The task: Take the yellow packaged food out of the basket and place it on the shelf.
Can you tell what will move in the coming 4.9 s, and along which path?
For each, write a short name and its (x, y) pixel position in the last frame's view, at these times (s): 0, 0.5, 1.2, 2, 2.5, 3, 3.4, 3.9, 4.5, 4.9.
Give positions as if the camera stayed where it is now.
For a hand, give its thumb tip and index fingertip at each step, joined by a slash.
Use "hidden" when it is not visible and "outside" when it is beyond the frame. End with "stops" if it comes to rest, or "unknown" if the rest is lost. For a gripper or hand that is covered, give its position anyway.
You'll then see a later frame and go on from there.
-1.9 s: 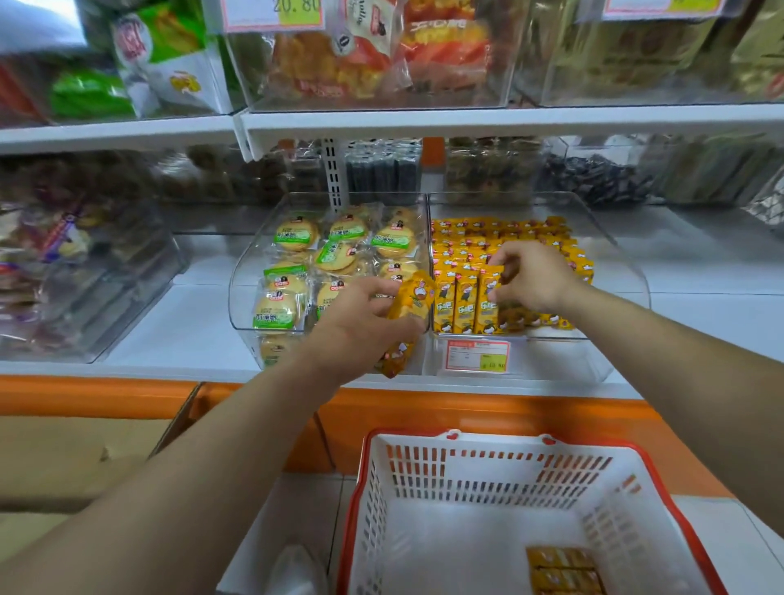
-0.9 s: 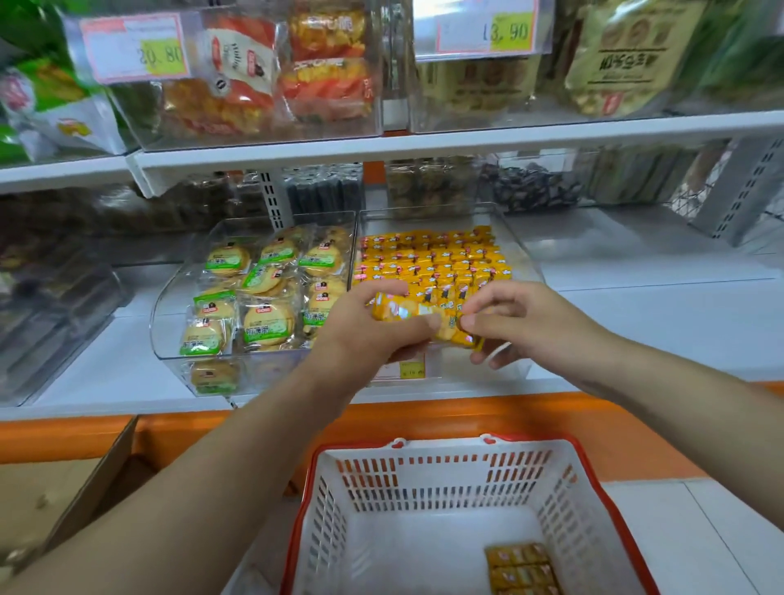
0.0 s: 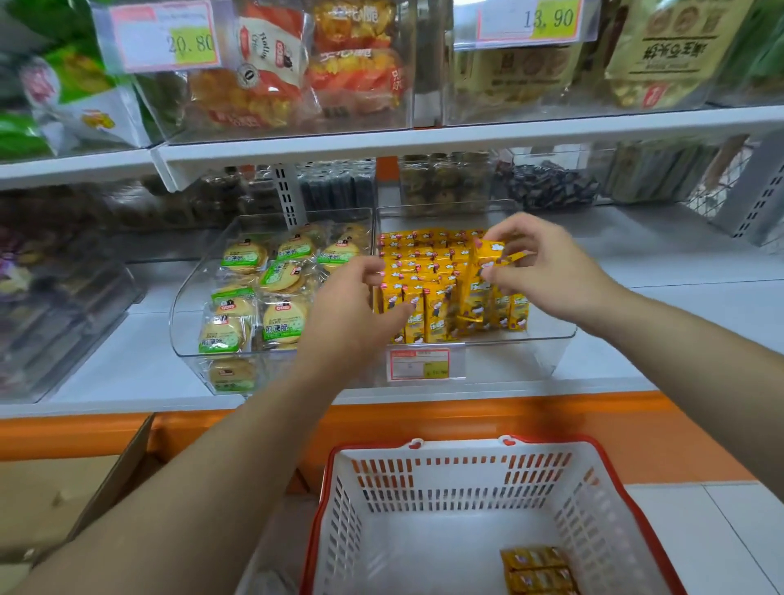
yellow snack packet: (478, 282) (455, 313) (459, 315) hidden hidden hidden hidden hidden hidden hidden
yellow snack packet: hidden hidden hidden (527, 593) (505, 557) (446, 563) (411, 547) (382, 588) (389, 586) (382, 576)
yellow snack packet: hidden hidden hidden (522, 570) (507, 533) (461, 545) (429, 533) (398, 577) (407, 561) (403, 560)
yellow snack packet: hidden hidden hidden outside outside outside (537, 584) (436, 572) (422, 585) (440, 570)
left hand: (411, 302)/(383, 260) (408, 346)/(374, 321) (477, 484)/(470, 465) (495, 592)/(475, 570) (497, 556)/(469, 545) (461, 529)/(446, 524) (433, 518)/(412, 501) (401, 564)/(392, 570) (410, 567)/(392, 558) (407, 560)/(387, 548)
right hand: (480, 273)/(483, 247) (453, 309)/(454, 282) (519, 441)/(516, 426) (535, 592)/(528, 556) (502, 555)/(505, 532) (522, 581)/(516, 576) (519, 567)/(518, 561) (420, 593)/(426, 561) outside/(418, 576) outside/(435, 563)

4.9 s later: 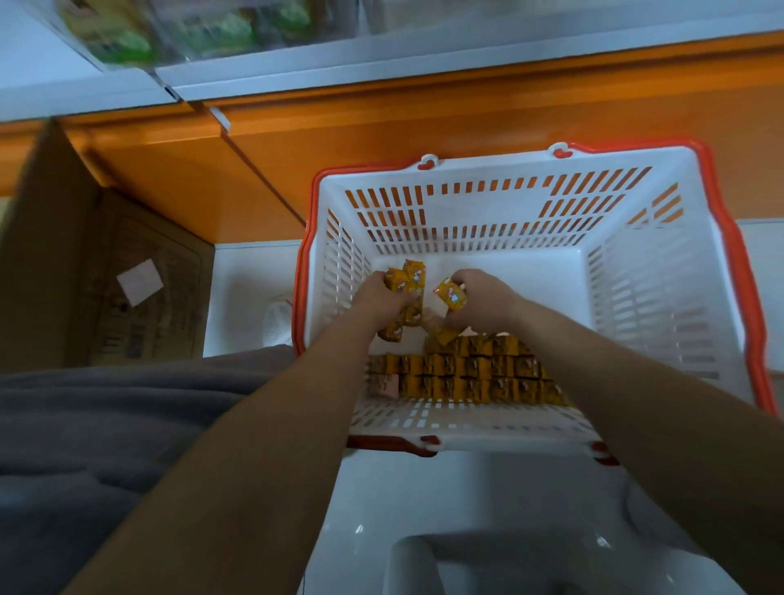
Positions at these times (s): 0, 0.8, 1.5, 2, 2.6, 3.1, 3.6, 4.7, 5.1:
yellow snack packet: (392, 304) (426, 307) (460, 235) outside outside outside outside outside outside
yellow snack packet: (414, 292) (442, 294) (496, 219) outside outside outside outside outside outside
yellow snack packet: (451, 297) (478, 295) (600, 247) hidden hidden hidden outside hidden hidden
yellow snack packet: (439, 328) (459, 304) (536, 244) outside outside outside outside outside outside
left hand: (418, 291)/(398, 283) (445, 291)/(433, 295) (524, 218)/(494, 215) outside unknown
right hand: (440, 320)/(447, 294) (458, 289)/(464, 292) (527, 227)/(535, 226) unknown

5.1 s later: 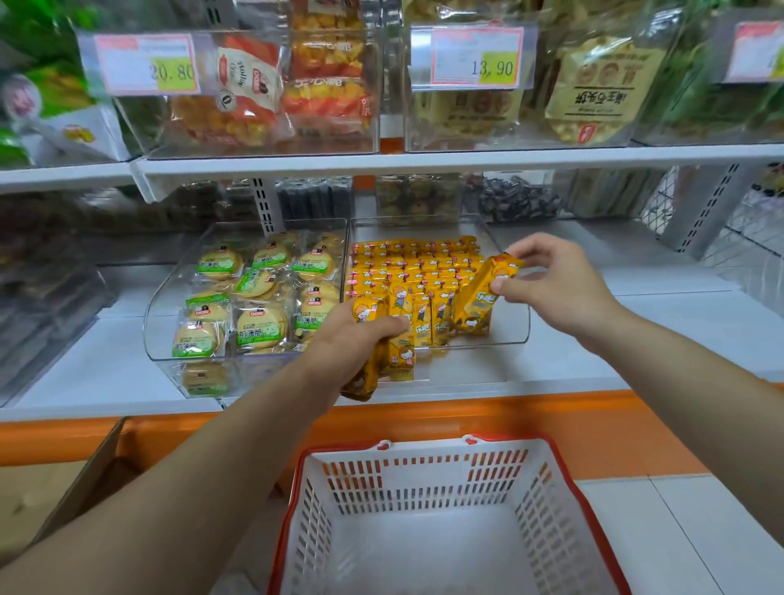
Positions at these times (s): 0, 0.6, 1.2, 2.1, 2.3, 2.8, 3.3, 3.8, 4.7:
yellow snack packet: (365, 347) (350, 350) (411, 369) (407, 347) (400, 338) (424, 339) (484, 347) (501, 279) (492, 304)
yellow snack packet: (399, 331) (389, 332) (452, 345) (487, 301) (485, 314) (489, 318) (489, 318) (489, 318) hidden
yellow snack packet: (483, 292) (458, 314) hidden hidden hidden hidden hidden hidden hidden
left hand: (410, 317)/(394, 314) (395, 323)/(388, 318) (458, 349)/(437, 330) (429, 338)/(418, 321) (419, 325)/(406, 301) (439, 355)/(431, 319) (489, 375)/(495, 347) (457, 309)/(450, 281) (463, 299)/(451, 275)
right hand: (489, 287)/(503, 263) (453, 312)/(455, 296) (482, 314)/(469, 301) (489, 294)/(487, 271) (487, 304)/(480, 281) (506, 295)/(506, 272) (497, 326)/(491, 304) (511, 275)/(512, 254) (477, 305)/(477, 278)

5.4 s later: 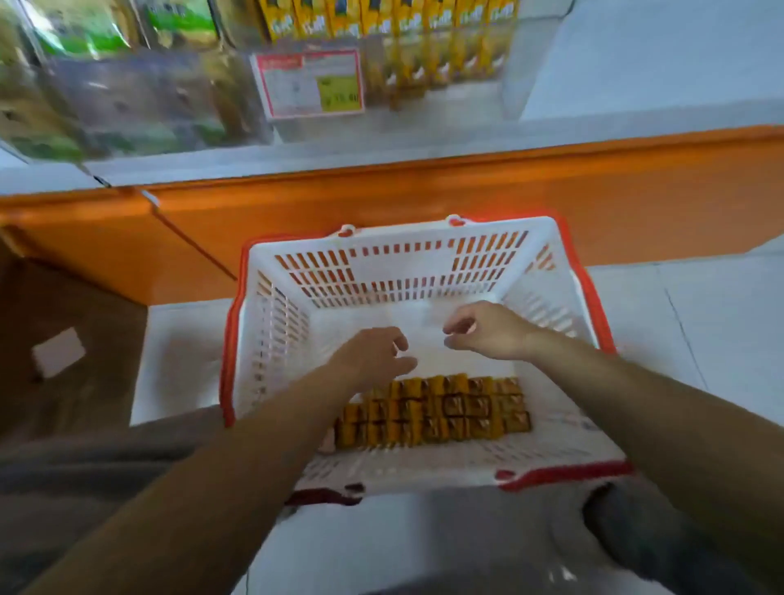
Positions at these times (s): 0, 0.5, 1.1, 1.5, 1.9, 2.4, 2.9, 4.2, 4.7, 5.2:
yellow snack packet: hidden hidden (440, 381) (439, 381) (433, 358) (453, 312) outside outside outside hidden
yellow snack packet: hidden (437, 383) (418, 372) (424, 362) (416, 340) (424, 266) (378, 77) outside outside outside
yellow snack packet: hidden (409, 383) (392, 363) (391, 355) (398, 337) (395, 254) (305, 41) outside outside outside
yellow snack packet: hidden (392, 386) (378, 371) (376, 364) (377, 348) (364, 281) (244, 112) outside outside outside
left hand: (416, 360)/(403, 350) (419, 378)/(409, 371) (399, 338)/(390, 351) (394, 359)/(379, 338) (404, 323)/(401, 332) (428, 274)/(419, 268) (385, 78)/(351, 105) outside outside outside
right hand: (440, 342)/(443, 334) (419, 382)/(422, 372) (421, 346)/(423, 353) (423, 365)/(427, 347) (413, 331)/(424, 313) (424, 237)/(428, 252) outside outside outside outside

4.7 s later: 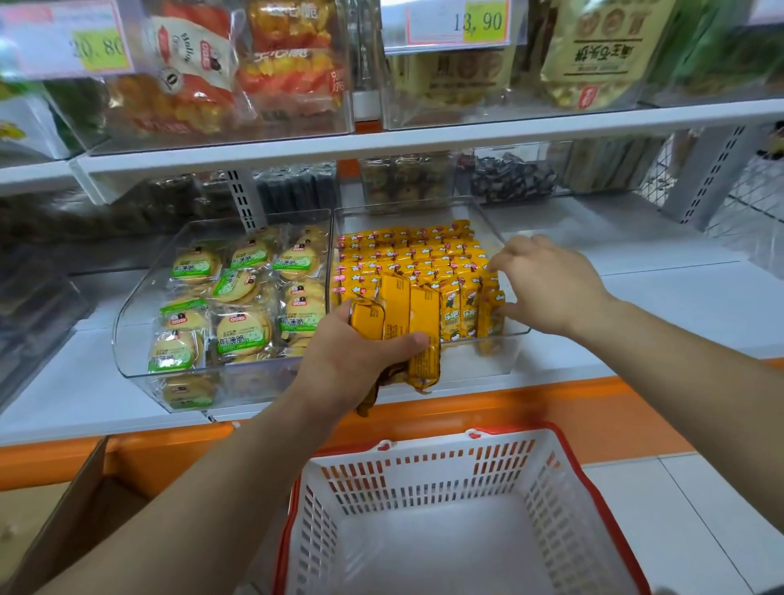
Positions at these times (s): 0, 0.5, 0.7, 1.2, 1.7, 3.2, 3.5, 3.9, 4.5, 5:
yellow snack packet: (424, 336) (463, 340) (463, 333) (466, 327) (497, 275) hidden hidden hidden hidden hidden
yellow snack packet: (393, 321) (423, 324) (414, 321) (406, 321) (379, 313) (440, 345) (440, 327) (451, 312) (451, 319) hidden
yellow snack packet: (366, 352) (388, 358) (380, 355) (373, 352) (348, 347) (398, 370) (374, 357) (353, 352) (369, 363) (405, 338)
left hand: (424, 337)/(400, 313) (457, 345)/(431, 323) (445, 340)/(420, 319) (433, 333)/(409, 320) (406, 325)/(383, 312) (444, 353)/(436, 337) (414, 336)/(407, 322) (395, 322)/(384, 323) (397, 362)/(374, 322) (424, 346)/(406, 311)
right hand: (499, 306)/(491, 268) (452, 307)/(439, 284) (478, 310)/(457, 279) (465, 327)/(461, 305) (505, 269)/(472, 242) (426, 307)/(418, 297) (453, 316)/(453, 299) (440, 310)/(431, 263) (458, 317)/(446, 291) (415, 323)/(407, 299)

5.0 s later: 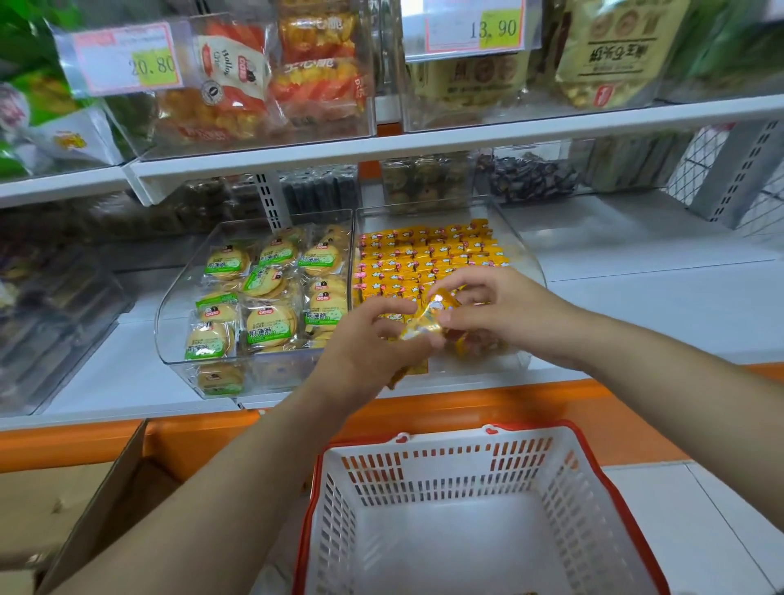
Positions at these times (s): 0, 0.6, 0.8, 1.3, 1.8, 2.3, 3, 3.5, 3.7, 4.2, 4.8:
yellow snack packet: (423, 331) (424, 324) (439, 287) (453, 330) (450, 344) stops
pair of yellow snack packets: hidden hidden hidden hidden outside outside outside (516, 577) (514, 570) (511, 548) (526, 459)
bunch of yellow snack packets: hidden hidden hidden hidden outside outside outside outside outside outside (466, 461)
left hand: (441, 337)/(424, 304) (415, 299)/(399, 279) (403, 328)/(392, 297) (403, 355)/(405, 331) (453, 455)/(449, 432) outside/(455, 583) outside outside outside outside/(494, 589) (466, 412)/(483, 450)
right hand: (432, 315)/(424, 293) (417, 320)/(409, 251) (439, 291)/(451, 252) (451, 318)/(450, 296) (513, 426)/(512, 413) (507, 569)/(508, 553) outside (492, 557)/(511, 574) (490, 547)/(508, 565) (494, 519)/(501, 541) (517, 419)/(504, 437)

